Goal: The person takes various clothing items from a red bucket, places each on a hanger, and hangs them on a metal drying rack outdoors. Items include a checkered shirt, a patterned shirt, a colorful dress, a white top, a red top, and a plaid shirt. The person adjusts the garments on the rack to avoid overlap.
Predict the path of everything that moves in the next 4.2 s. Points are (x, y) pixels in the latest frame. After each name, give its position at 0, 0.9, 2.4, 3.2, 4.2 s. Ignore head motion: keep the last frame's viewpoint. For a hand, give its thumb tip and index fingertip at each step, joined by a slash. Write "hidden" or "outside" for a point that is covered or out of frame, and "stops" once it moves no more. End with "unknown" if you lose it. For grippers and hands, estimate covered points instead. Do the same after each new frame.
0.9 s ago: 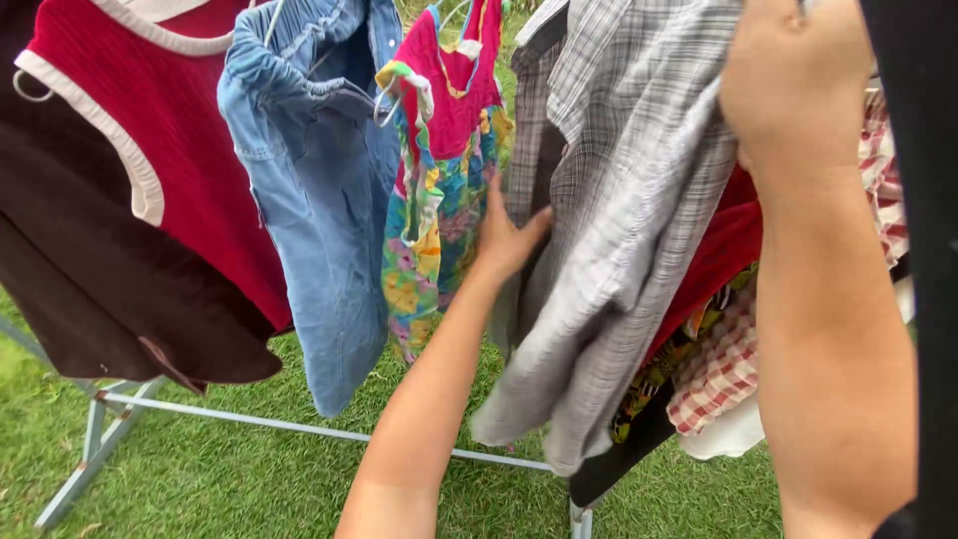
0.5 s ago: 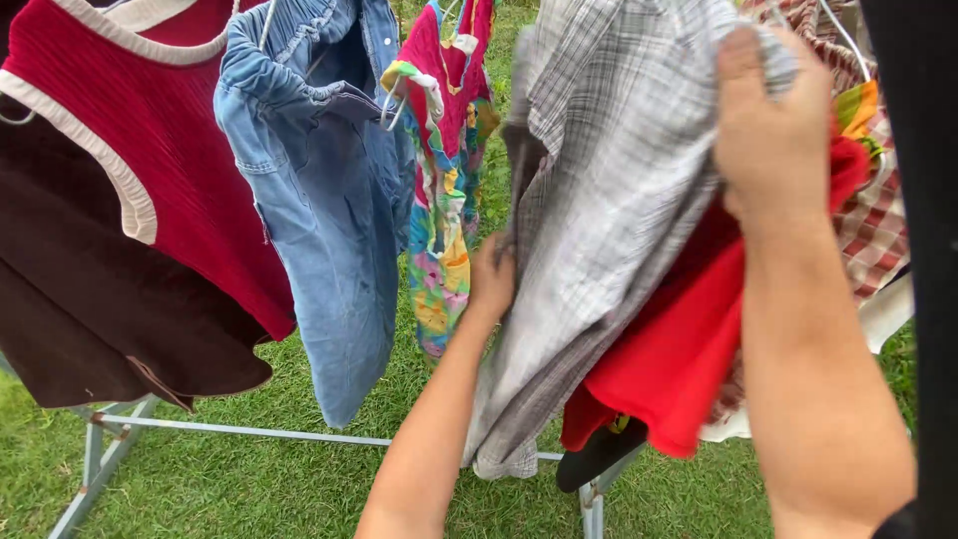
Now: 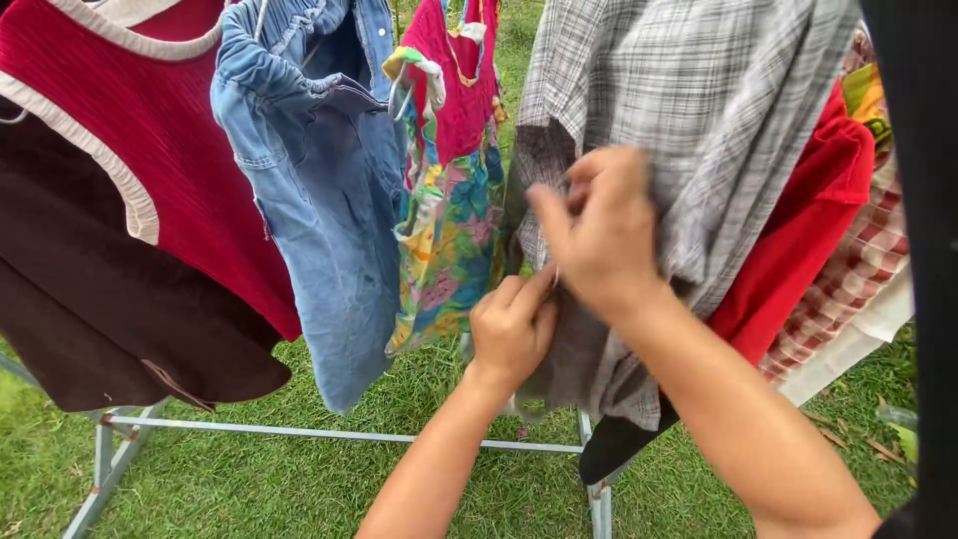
left hand: (541, 292)/(549, 280) (537, 171)/(528, 165) (540, 170)/(539, 157) (538, 162)/(541, 156) (546, 160)/(543, 154)
right hand: (544, 195)/(581, 181) (605, 191)/(602, 188) (567, 168)/(562, 168) (558, 158)/(548, 163) (551, 159)/(543, 161)

